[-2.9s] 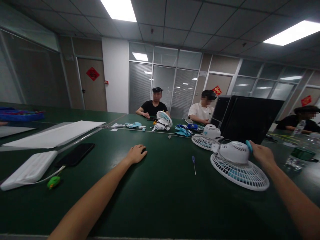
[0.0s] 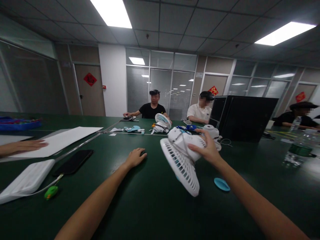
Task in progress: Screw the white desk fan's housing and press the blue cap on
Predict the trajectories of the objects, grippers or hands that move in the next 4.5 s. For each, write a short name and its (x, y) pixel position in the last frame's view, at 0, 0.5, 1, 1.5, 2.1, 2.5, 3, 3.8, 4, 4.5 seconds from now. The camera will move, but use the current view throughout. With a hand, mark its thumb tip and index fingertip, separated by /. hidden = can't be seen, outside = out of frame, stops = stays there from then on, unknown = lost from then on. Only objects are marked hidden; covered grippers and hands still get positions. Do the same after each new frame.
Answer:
white desk fan: (182, 157) (166, 168) (168, 169) (170, 170) (172, 171) stops
left hand: (146, 154)/(146, 151) (147, 139)/(152, 140) (162, 146)/(164, 142) (168, 158)/(162, 145) (168, 159)/(163, 146) (171, 165)/(164, 146) (171, 165)/(169, 147) stops
right hand: (189, 145)/(194, 131) (167, 144)/(170, 132) (214, 159)/(214, 158) (215, 160)/(213, 161) (218, 157)/(218, 158) (222, 162)/(220, 163) (218, 155)/(217, 155) (176, 150)/(173, 152) (178, 152)/(174, 153) (180, 153)/(175, 151)

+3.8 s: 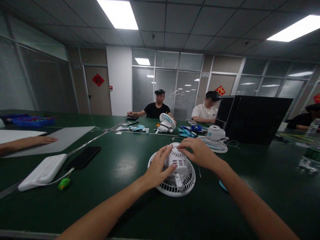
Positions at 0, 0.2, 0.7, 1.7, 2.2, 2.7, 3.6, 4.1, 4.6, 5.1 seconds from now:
small blue-handled screwdriver: (199, 171) (199, 171) (199, 171) (204, 155) (203, 118) (186, 130) (182, 131) stops
left hand: (175, 165)/(173, 146) (175, 165)/(173, 146) (175, 165)/(173, 146) (175, 165)/(173, 146) (187, 156)/(181, 137) (185, 157)/(181, 141) (185, 157)/(182, 148) (184, 157)/(183, 147) (184, 157)/(182, 149) (185, 157)/(181, 150)
right hand: (180, 150)/(177, 151) (182, 151)/(178, 153) (184, 152)/(179, 150) (201, 148)/(201, 151) (198, 112)/(196, 108) (179, 126)/(177, 118) (175, 130)/(172, 120) (178, 127)/(177, 118) (175, 129)/(173, 120) (174, 129)/(176, 121)

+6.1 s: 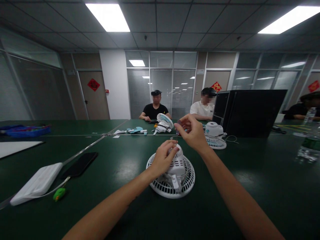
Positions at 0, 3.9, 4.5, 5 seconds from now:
small blue-handled screwdriver: (178, 133) hidden (170, 130) (176, 132)
right hand: (174, 125)/(178, 123) (182, 121)/(185, 109) (169, 130)/(170, 122) (173, 127)/(175, 122)

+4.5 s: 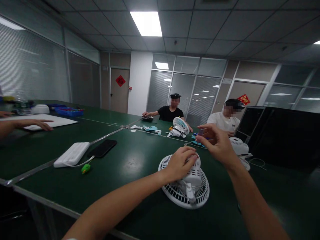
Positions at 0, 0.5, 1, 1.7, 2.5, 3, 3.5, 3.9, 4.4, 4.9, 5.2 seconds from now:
small blue-handled screwdriver: (195, 137) (201, 139) (202, 139) (201, 139) (204, 138) (201, 138) (203, 140) (204, 139) (213, 140) (245, 159) (229, 186)
left hand: (196, 157)/(199, 159) (195, 157)/(201, 158) (196, 157)/(202, 158) (199, 163)/(201, 157) (199, 163)/(201, 158) (200, 163)/(202, 159) (198, 157)/(203, 159) stops
right hand: (194, 136)/(197, 128) (199, 134)/(202, 129) (200, 133)/(201, 128) (198, 134)/(196, 128) (198, 133)/(200, 129) (198, 134)/(196, 126) (198, 135)/(197, 129) (200, 134)/(198, 129) (212, 126)/(221, 131) (244, 155)/(250, 158) (231, 187)/(235, 193)

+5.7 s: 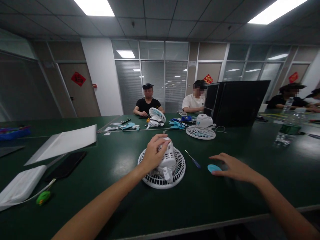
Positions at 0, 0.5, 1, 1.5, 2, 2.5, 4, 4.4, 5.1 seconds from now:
round blue cap: (214, 169) (193, 141) (162, 138) (157, 141) (159, 141) (160, 141) stops
left hand: (166, 142)/(171, 142) (167, 144)/(163, 130) (170, 147)/(157, 127) (170, 148)/(158, 128) (170, 147)/(158, 127) (163, 138)/(165, 132) (167, 142)/(166, 131) (166, 142)/(166, 133) (169, 144)/(168, 133)
right hand: (211, 169)/(209, 159) (193, 147)/(190, 140) (164, 144)/(158, 136) (162, 146)/(155, 137) (163, 146)/(157, 138) (163, 147)/(161, 141) (162, 152)/(168, 141) (163, 152)/(167, 141) (160, 152)/(165, 135)

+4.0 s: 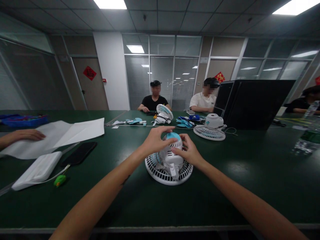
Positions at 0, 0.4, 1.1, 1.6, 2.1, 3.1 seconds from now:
white desk fan: (170, 160) (170, 160) (170, 161) (170, 160) (170, 161) (219, 144)
round blue cap: (173, 137) (172, 137) (173, 137) (172, 137) (173, 137) (229, 124)
left hand: (177, 140)/(176, 128) (176, 140)/(176, 131) (179, 142)/(177, 131) (176, 137)/(173, 134) (176, 138)/(175, 133) (157, 146)/(157, 145)
right hand: (171, 149)/(177, 139) (172, 149)/(176, 138) (169, 149)/(174, 132) (167, 146)/(171, 133) (169, 147)/(171, 132) (222, 128)/(226, 123)

